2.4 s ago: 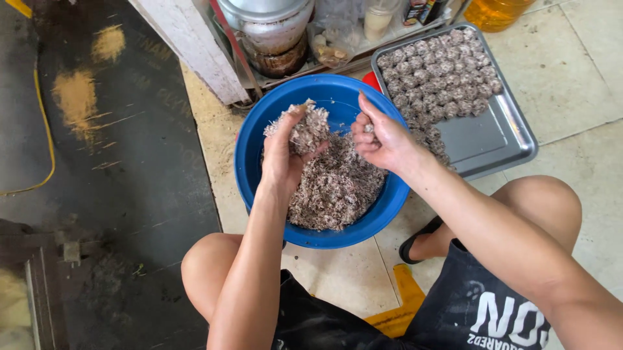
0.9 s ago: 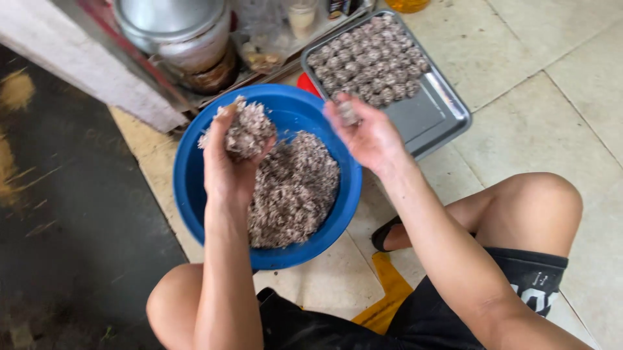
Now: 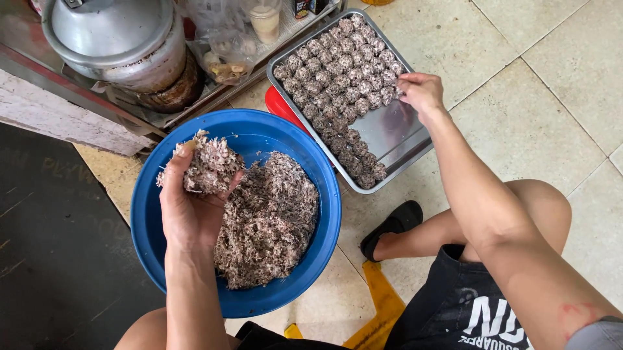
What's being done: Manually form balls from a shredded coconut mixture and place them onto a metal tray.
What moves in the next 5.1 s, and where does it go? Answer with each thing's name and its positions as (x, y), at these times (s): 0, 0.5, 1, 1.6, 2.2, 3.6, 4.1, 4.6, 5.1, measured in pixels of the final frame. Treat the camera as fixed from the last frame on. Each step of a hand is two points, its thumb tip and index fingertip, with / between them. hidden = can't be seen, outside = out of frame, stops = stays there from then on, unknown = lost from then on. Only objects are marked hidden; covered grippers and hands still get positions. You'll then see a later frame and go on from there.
large clump of coconut mixture: (207, 166) (212, 172) (235, 182) (226, 196) (222, 198) (207, 187) (208, 202) (201, 189) (198, 186)
small coconut ball: hidden hidden hidden hidden hidden (276, 173) (234, 195) (269, 176) (268, 175)
left hand: (179, 153)/(195, 142) (166, 155)/(188, 141) (179, 166)/(226, 151) (196, 172)/(227, 160) (190, 170)/(222, 156) (159, 177)/(199, 161) (170, 177)/(212, 170) (155, 177)/(196, 160) (152, 174)/(196, 157)
right hand: (400, 83)/(397, 78) (359, 82)/(358, 75) (267, 145)/(236, 136) (187, 181)/(228, 183) (178, 175)/(221, 180) (278, 134)/(283, 159) (208, 201)/(207, 186) (257, 142)/(259, 152) (278, 139)/(260, 156)

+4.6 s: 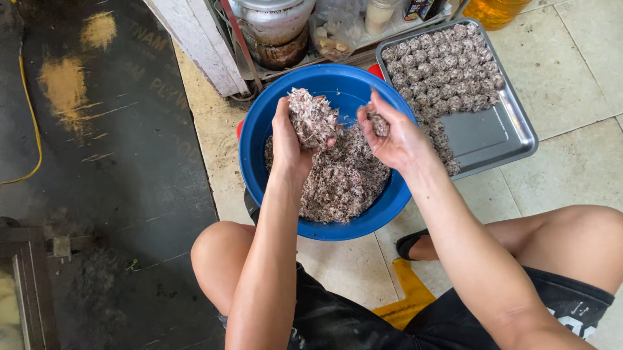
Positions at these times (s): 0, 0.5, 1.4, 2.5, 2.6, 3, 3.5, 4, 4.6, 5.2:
large clump of coconut mixture: (312, 120) (313, 116) (310, 115) (325, 122) (327, 127) (335, 133) (316, 125) (324, 135) (317, 134) (331, 131)
small coconut ball: (379, 122) (368, 127) (461, 97) (502, 93) stops
left hand: (284, 97)/(318, 94) (284, 93)/(321, 91) (281, 92)/(320, 90) (306, 94)/(336, 98) (310, 97)/(335, 102) (312, 94)/(296, 82) (291, 102)/(315, 99) (305, 106)/(323, 104) (299, 102)/(324, 106) (316, 106)/(329, 105)
right hand: (374, 94)/(371, 104) (383, 102)/(362, 112) (475, 75)/(457, 87) (495, 79)/(497, 69) (440, 81)/(435, 82) (351, 103)/(330, 101) (301, 106)/(315, 100) (303, 103)/(329, 115) (314, 100)/(327, 115) (331, 95)/(330, 97)

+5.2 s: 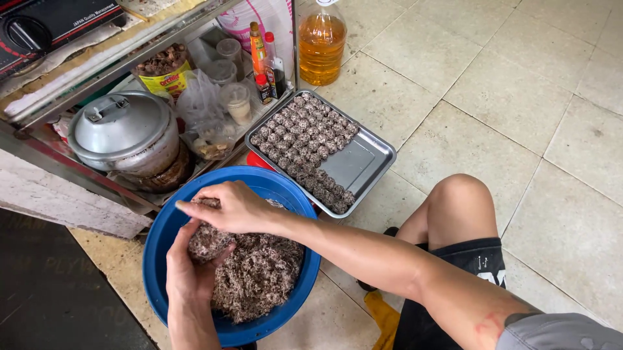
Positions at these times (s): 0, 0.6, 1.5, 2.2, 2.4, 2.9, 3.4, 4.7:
large clump of coconut mixture: (208, 236) (200, 234) (203, 239) (201, 243) (199, 243) (198, 240) (199, 238) (195, 231)
small coconut ball: hidden (242, 186) (242, 215) (231, 217) (234, 218) (240, 206) (256, 181) (285, 180)
left hand: (185, 223)/(200, 213) (187, 223)/(197, 214) (155, 219)/(200, 216) (156, 221)/(200, 219) (154, 220)/(199, 217) (157, 216)/(198, 215) (157, 215)/(199, 213) (170, 219)/(196, 206)
right hand: (182, 215)/(193, 210) (239, 164)/(240, 171) (238, 181)/(247, 201) (226, 184)/(232, 195) (225, 196)/(225, 196) (248, 183)/(239, 187) (264, 154)/(251, 164) (200, 212)/(205, 207)

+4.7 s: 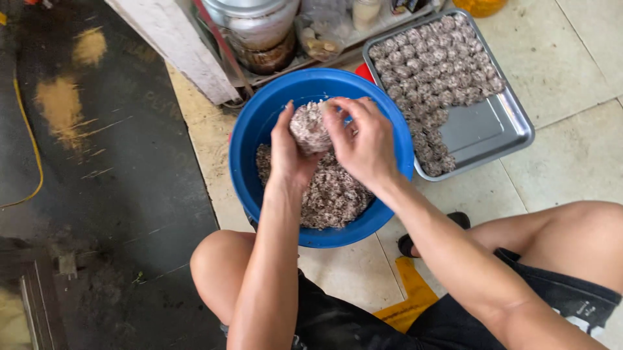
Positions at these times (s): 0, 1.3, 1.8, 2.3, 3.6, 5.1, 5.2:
large clump of coconut mixture: (311, 127) (309, 127) (309, 126) (300, 130) (300, 128) (324, 138) (320, 135)
small coconut ball: hidden hidden (339, 117) (359, 130) (374, 130) (438, 135) (438, 135)
left hand: (291, 104)/(317, 103) (312, 112)/(316, 107) (318, 116)/(319, 110) (300, 111)/(305, 107) (295, 102)/(303, 99) (290, 96)/(334, 112) (276, 97)/(308, 90)
right hand: (332, 110)/(334, 107) (322, 87)/(319, 104) (350, 82)/(331, 100) (361, 95)/(358, 112) (375, 98)/(372, 121) (333, 116)/(330, 103) (302, 143)/(305, 109)

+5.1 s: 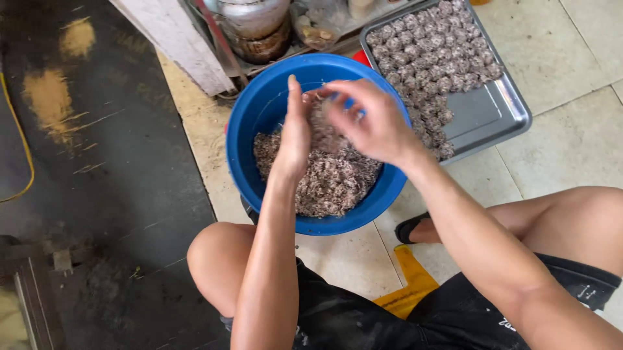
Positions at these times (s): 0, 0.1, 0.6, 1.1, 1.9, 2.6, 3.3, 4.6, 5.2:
large clump of coconut mixture: (324, 124) (321, 121) (314, 134) (316, 128) (293, 117) (291, 113) (283, 110) stops
small coconut ball: hidden hidden hidden hidden (361, 109) (344, 125) (337, 128) (362, 130) (355, 127)
left hand: (290, 82)/(334, 98) (276, 82)/(308, 76) (291, 94)/(327, 106) (294, 94)/(319, 92) (265, 91)/(289, 95) (284, 89)/(294, 87) (265, 92)/(277, 82) (267, 90)/(278, 81) (261, 79)/(283, 89)
right hand: (334, 101)/(330, 89) (304, 128)/(306, 94) (287, 98)/(306, 106) (296, 90)/(308, 100) (371, 68)/(370, 100) (340, 92)/(329, 99) (325, 101)/(322, 97) (368, 91)/(362, 121) (355, 104)/(354, 120)

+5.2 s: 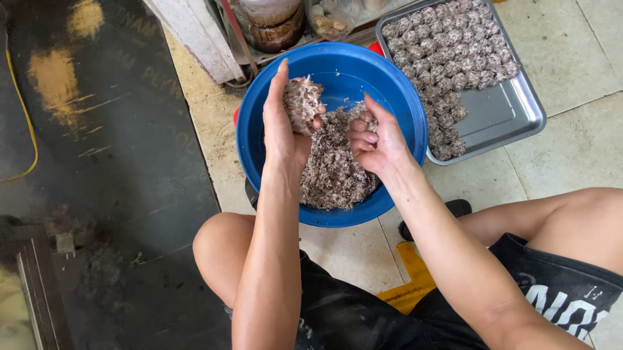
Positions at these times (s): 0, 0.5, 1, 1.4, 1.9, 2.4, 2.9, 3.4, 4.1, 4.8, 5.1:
large clump of coconut mixture: (302, 103) (302, 103) (312, 104) (321, 106) (317, 111) (317, 112) (315, 118) (304, 108) (293, 104) stops
small coconut ball: (370, 121) (484, 91) (465, 98) hidden hidden hidden hidden hidden hidden hidden hidden
small coconut ball: hidden hidden hidden hidden hidden hidden (360, 94) (356, 88) (369, 121) (351, 116) (360, 122)
left hand: (280, 66)/(301, 78) (280, 63)/(307, 73) (286, 63)/(315, 70) (290, 65)/(328, 85) (278, 81)/(310, 75) (270, 79)/(330, 96) (316, 77)/(332, 94) (332, 104)/(330, 96) (306, 86)/(311, 82) (305, 82)/(311, 85) (303, 82)/(310, 85)
right hand: (371, 97)/(369, 114) (510, 68)/(487, 82) (467, 89)/(465, 84) (438, 59)/(436, 36) (299, 100)/(310, 100) (302, 96)/(305, 103) (376, 62)/(355, 73) (361, 70)/(350, 75) (367, 83)/(369, 106) (369, 86)/(345, 99) (364, 91)/(354, 111)

